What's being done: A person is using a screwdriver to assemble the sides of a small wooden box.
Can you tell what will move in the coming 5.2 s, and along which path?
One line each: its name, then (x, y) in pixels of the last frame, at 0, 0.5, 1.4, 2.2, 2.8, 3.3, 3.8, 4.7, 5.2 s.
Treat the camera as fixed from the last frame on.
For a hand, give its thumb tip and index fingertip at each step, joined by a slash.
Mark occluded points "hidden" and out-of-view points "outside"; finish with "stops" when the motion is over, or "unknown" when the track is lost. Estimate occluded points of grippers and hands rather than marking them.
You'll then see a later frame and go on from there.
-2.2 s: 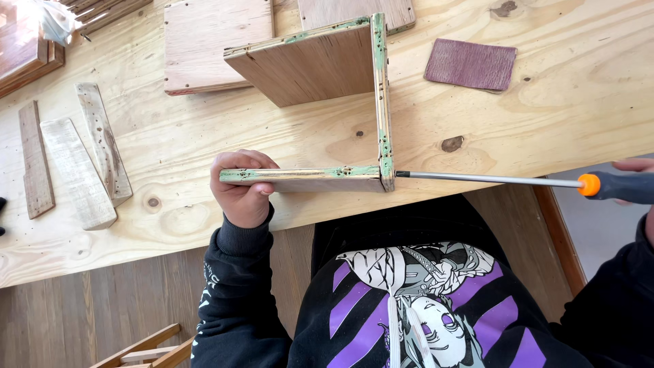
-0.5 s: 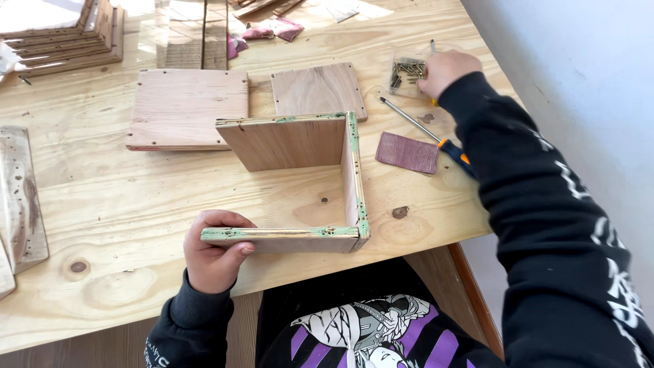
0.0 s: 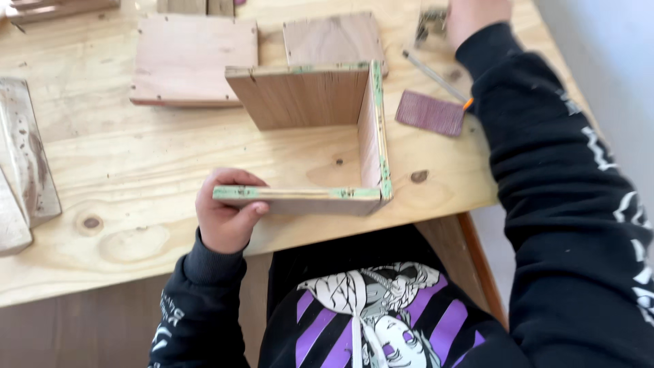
black and orange screwdriver: (466, 103) (466, 103) (466, 103) (466, 103) (466, 103) (466, 103) (466, 103) (489, 224) (475, 227)
three-sided plywood box: (327, 138) (320, 135) (323, 133) (318, 130) (319, 128) (320, 127) (321, 129) (322, 126) (315, 121)
left hand: (271, 201)/(254, 183) (261, 197)/(244, 177) (261, 198)/(245, 178) (260, 203)/(235, 180) (262, 201)/(231, 185) (262, 200)/(231, 184) (264, 200)/(235, 183) (266, 202)/(238, 183) (262, 202)/(233, 181)
right hand: (454, 20)/(459, 24) (465, 29)/(473, 29) (429, 148)/(424, 144) (391, 203)/(392, 203) (388, 196)/(390, 195) (382, 202)/(381, 201) (467, 166)/(485, 137) (500, 234)/(516, 212) (491, 233)/(499, 218)

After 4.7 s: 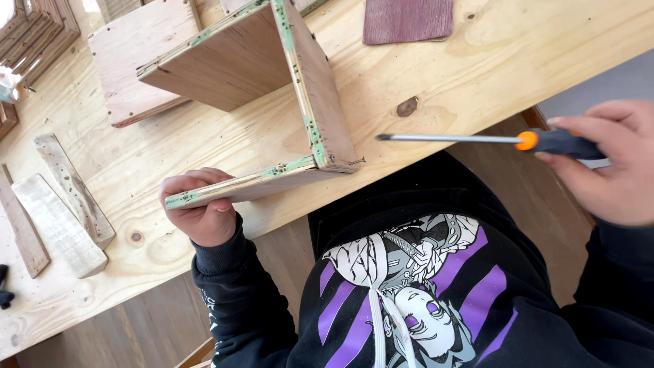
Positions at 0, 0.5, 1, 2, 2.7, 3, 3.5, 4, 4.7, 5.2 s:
black and orange screwdriver: (522, 141) (501, 151) (495, 151) (498, 148) (515, 116) (512, 119) (512, 126) (514, 133) (508, 134) (506, 136)
right hand: (544, 149)/(563, 114) (529, 150)/(537, 129) (521, 155)/(529, 130) (551, 164)/(532, 122) (638, 88)/(576, 76) (607, 98)/(571, 78) (619, 108)/(581, 72) (632, 113)/(578, 78) (628, 98)/(581, 103) (623, 103)/(572, 121)

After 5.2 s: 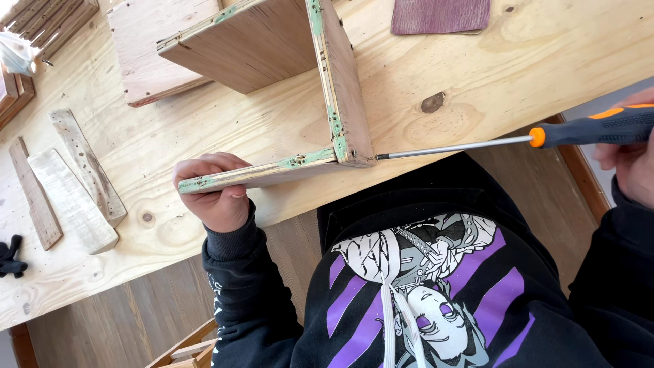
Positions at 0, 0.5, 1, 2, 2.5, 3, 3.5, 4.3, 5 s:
black and orange screwdriver: (532, 138) (532, 145) (534, 141) (532, 140) (523, 133) (526, 141) (528, 139) (524, 124) (526, 132)
right hand: outside/(604, 126) (642, 136)/(608, 115) (630, 142)/(587, 121) (647, 133)/(612, 110) (631, 128)/(631, 86) (649, 128)/(609, 124) (630, 139)/(611, 101) (643, 113)/(617, 82) (622, 132)/(609, 93)

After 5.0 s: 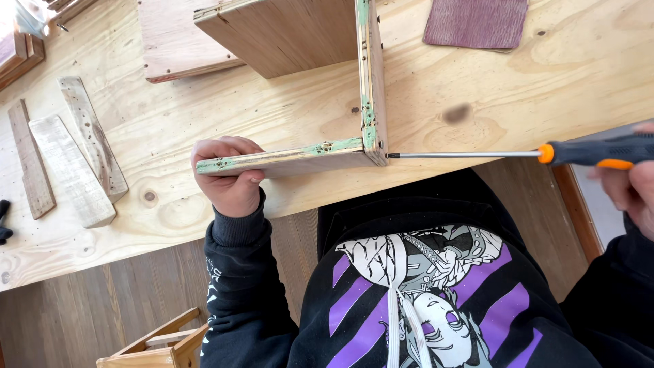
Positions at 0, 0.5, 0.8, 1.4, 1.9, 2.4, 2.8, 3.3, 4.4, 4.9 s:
black and orange screwdriver: (541, 153) (539, 158) (534, 156) outside outside outside hidden hidden hidden hidden
small brass screw: hidden hidden hidden hidden hidden hidden (420, 149) (402, 155) (396, 156) (404, 155)
left hand: (261, 170)/(231, 157) (260, 170)/(230, 157) (260, 176)/(229, 160) (276, 160)/(246, 149) (279, 162)/(248, 151) (277, 171)/(243, 159) (269, 166)/(236, 154) (257, 167)/(229, 153) (261, 168)/(231, 153) (264, 163)/(235, 151)
right hand: (638, 162)/(629, 123) (634, 157)/(608, 153) (627, 164)/(638, 139) (624, 20)/outside outside outside (430, 148)/(447, 150) (415, 152)/(423, 154) (407, 152)/(407, 151) unknown

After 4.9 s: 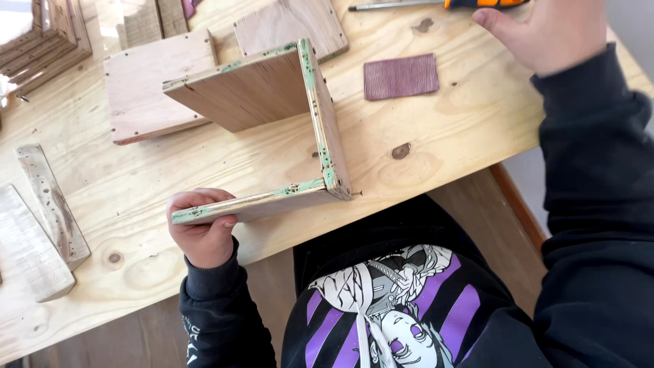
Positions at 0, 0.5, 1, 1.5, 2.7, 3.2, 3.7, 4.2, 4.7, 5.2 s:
black and orange screwdriver: hidden hidden (480, 188) (473, 192) (478, 185) (476, 183) (475, 182) (473, 181) (470, 187) (467, 185)

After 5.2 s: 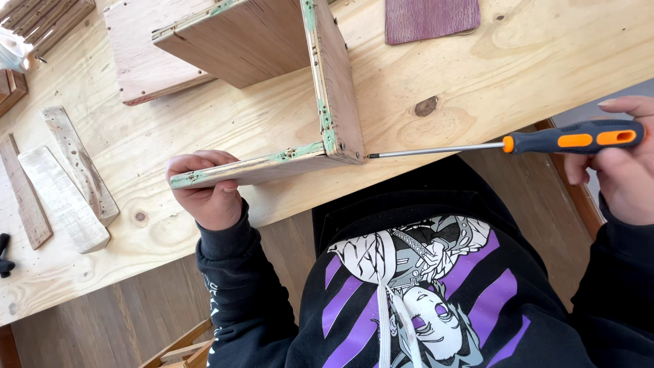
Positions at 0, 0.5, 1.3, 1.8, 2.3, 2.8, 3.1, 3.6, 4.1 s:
left hand: (233, 183)/(204, 169) (232, 182)/(204, 169) (231, 181)/(203, 168) (233, 180)/(203, 169) (232, 181)/(201, 169) (231, 174)/(201, 168) (231, 174)/(200, 168) (230, 176)/(200, 168) (216, 196)/(187, 169)
right hand: (609, 148)/(599, 118) (623, 138)/(591, 131) (616, 146)/(596, 115) (630, 145)/(598, 125) (600, 147)/(596, 114) (612, 141)/(601, 121) (605, 134)/(592, 125) (610, 141)/(584, 126) outside/(604, 124)

